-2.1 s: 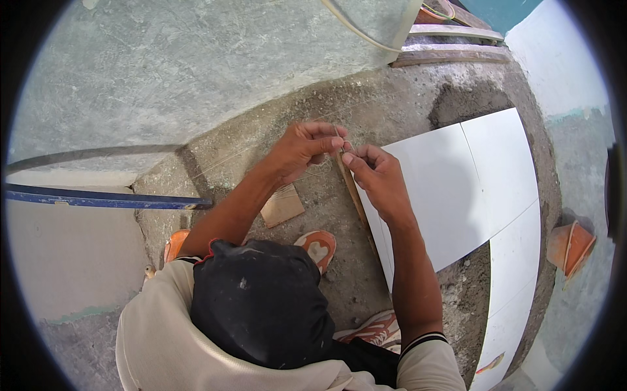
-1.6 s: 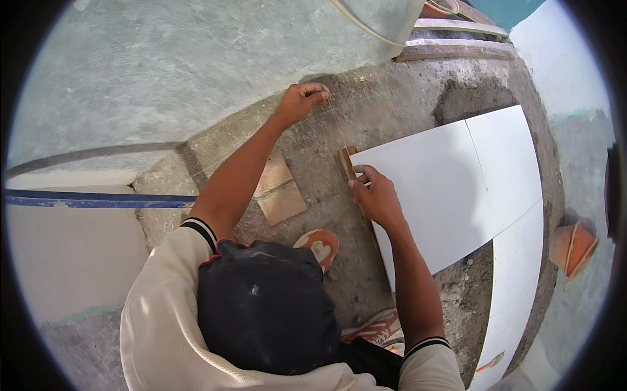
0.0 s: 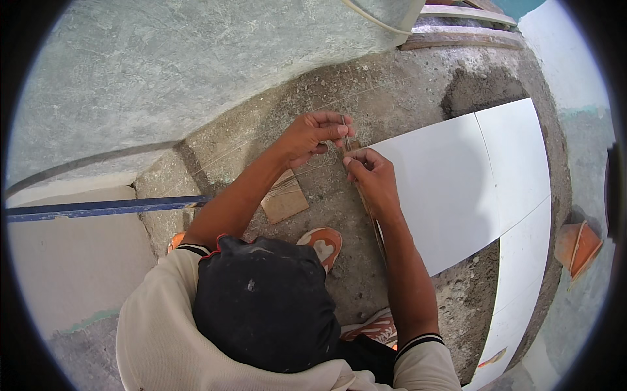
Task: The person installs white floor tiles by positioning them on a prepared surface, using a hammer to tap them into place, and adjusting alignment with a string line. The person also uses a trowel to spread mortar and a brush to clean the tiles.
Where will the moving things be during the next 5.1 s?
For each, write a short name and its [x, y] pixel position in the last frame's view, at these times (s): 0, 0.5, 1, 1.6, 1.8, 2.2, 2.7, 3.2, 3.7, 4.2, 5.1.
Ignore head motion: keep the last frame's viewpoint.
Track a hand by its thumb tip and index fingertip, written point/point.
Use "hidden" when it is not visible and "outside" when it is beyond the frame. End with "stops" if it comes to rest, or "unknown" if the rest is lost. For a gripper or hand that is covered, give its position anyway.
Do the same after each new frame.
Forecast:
small metal nail: [346, 130] [345, 136] [326, 104] [325, 91] [325, 91] [322, 92] [327, 84] [387, 176] [389, 185] [388, 181] [323, 85]
thin white string line: [346, 145] [345, 146] [337, 131] [346, 135] [364, 145] [386, 188] [364, 226] [390, 193] [386, 194] [384, 193] [378, 214]
left hand: [344, 130]/[348, 125] [342, 131]/[347, 128] [326, 107]/[325, 105] [324, 91]/[324, 87] [323, 92]/[322, 87] [320, 90]/[320, 86] [327, 86]/[328, 81] [383, 185]/[385, 167] [386, 189]/[386, 170] [385, 185]/[386, 170] [322, 82]/[323, 78]
right hand: [347, 156]/[347, 159] [345, 154]/[344, 160] [353, 164]/[353, 156] [374, 183]/[376, 179] [414, 205]/[416, 201] [469, 294]/[472, 289] [399, 359]/[397, 358] [411, 195]/[410, 185] [399, 191]/[396, 185] [398, 191]/[395, 182] [437, 337]/[436, 333]

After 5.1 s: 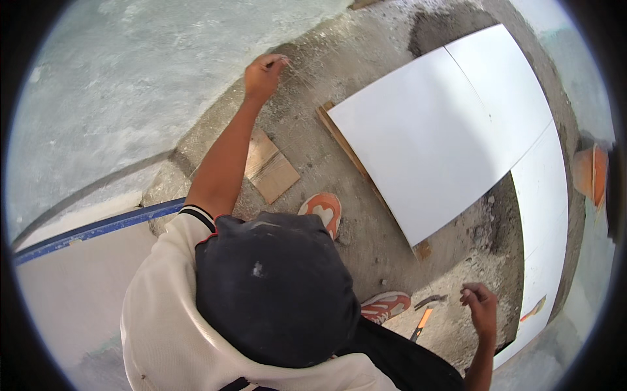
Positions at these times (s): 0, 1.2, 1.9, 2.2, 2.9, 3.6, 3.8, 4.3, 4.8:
orange and black claw hammer: [424, 318] [426, 314] [424, 318] [423, 321] [445, 312] [434, 161] [420, 143] [407, 121] [422, 119]
small metal nail: [286, 62] [207, 45] [279, 66] [283, 62] stops
thin white string line: [367, 166] [297, 162] [343, 162] [343, 158] [352, 160] [349, 144] stops
left hand: [284, 59]/[284, 56] [211, 46]/[206, 43] [279, 63]/[278, 59] [283, 59]/[283, 59] stops
right hand: [467, 292]/[465, 288] [412, 325]/[414, 324] [409, 333]/[421, 332] [412, 338]/[421, 338] [444, 323]/[452, 328] [429, 204]/[427, 197] [412, 190]/[417, 178] [402, 164]/[407, 152] [416, 159]/[420, 148]

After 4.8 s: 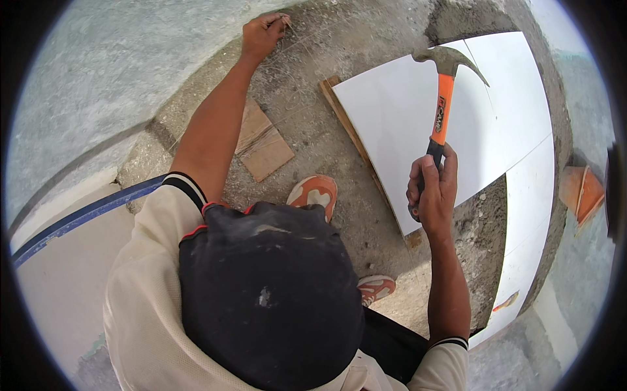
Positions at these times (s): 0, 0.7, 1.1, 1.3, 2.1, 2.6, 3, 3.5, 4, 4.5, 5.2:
orange and black claw hammer: [442, 115] [388, 82] [277, 39] [283, 38] [287, 33] [284, 30] [269, 25] [282, 24] [288, 31] [282, 28] [284, 27]
thin white string line: [343, 122] [345, 119] [349, 127] [347, 131] [349, 134] [349, 132] [349, 131] [352, 134] stops
right hand: [429, 156]/[431, 143] [385, 133]/[394, 114] [286, 87]/[300, 62] [286, 78]/[302, 55] [289, 73]/[303, 52] [286, 72]/[299, 49] [273, 71]/[290, 38] [278, 63]/[295, 36] [291, 73]/[303, 52] [284, 69]/[299, 46] [282, 62]/[296, 40]

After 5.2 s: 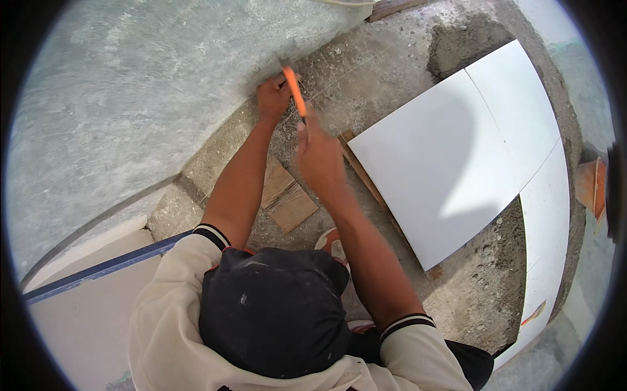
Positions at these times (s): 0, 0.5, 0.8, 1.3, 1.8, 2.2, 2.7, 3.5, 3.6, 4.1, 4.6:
orange and black claw hammer: [295, 91] [294, 92] [293, 98] [304, 97] [315, 90] [290, 89] [292, 89] [277, 91] [273, 102] [287, 139] [487, 195]
thin white string line: [372, 181] [371, 183] [370, 184] [372, 188] [375, 189] [374, 185] [373, 185] [368, 194] [367, 195] [366, 192] [374, 188]
right hand: [297, 127]/[307, 102] [299, 137]/[311, 115] [301, 139]/[312, 116] [312, 126]/[309, 120] [320, 119]/[326, 106] [297, 132]/[308, 103] [300, 129]/[311, 101] [289, 147]/[305, 118] [286, 157]/[302, 128] [302, 191]/[310, 179] [477, 226]/[486, 222]

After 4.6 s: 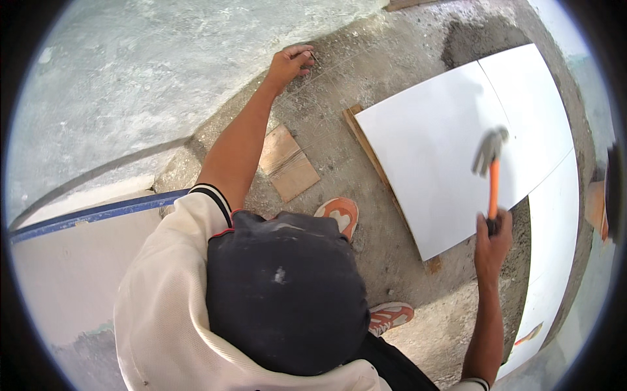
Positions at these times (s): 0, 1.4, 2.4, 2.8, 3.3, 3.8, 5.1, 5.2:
orange and black claw hammer: [494, 186] [483, 272] stops
thin white string line: [380, 171] [395, 203] [388, 177] [381, 178] [380, 177] [380, 178] [413, 248] [414, 250]
left hand: [309, 52]/[312, 48] [353, 102]/[353, 88] [333, 85]/[334, 79] [302, 62]/[305, 61] [304, 48]/[305, 49] [307, 51]/[308, 52] [309, 40]/[296, 25] [312, 41]/[299, 25]
right hand: [481, 216]/[491, 214] [445, 264]/[451, 256] [449, 236]/[443, 239] [452, 238]/[445, 239] [452, 240]/[445, 238] [452, 240]/[445, 237] [426, 316]/[437, 311] [427, 314]/[435, 309]

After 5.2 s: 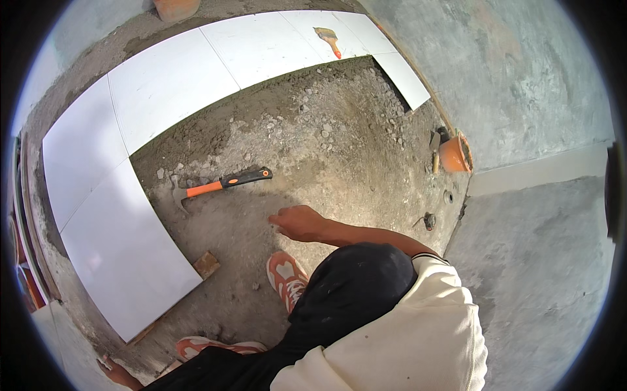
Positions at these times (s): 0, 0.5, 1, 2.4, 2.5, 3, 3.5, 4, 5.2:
thin white string line: [204, 282] [201, 282] [201, 282] hidden hidden hidden hidden [430, 99] [431, 96]
left hand: [101, 353]/[95, 358] [97, 346]/[88, 348] [95, 342]/[85, 342] [515, 81]/[438, 91] [508, 80]/[445, 74] [485, 30]/[478, 28] [464, 65]/[460, 65] [437, 52]/[431, 49] [424, 69]/[421, 69]
right hand: [281, 231]/[275, 221] [277, 228]/[275, 223] [277, 229]/[274, 224] [453, 238]/[446, 246] [467, 218]/[461, 225] [525, 128]/[523, 137] [452, 110]/[450, 113] [440, 95]/[440, 95] [441, 127]/[439, 130]

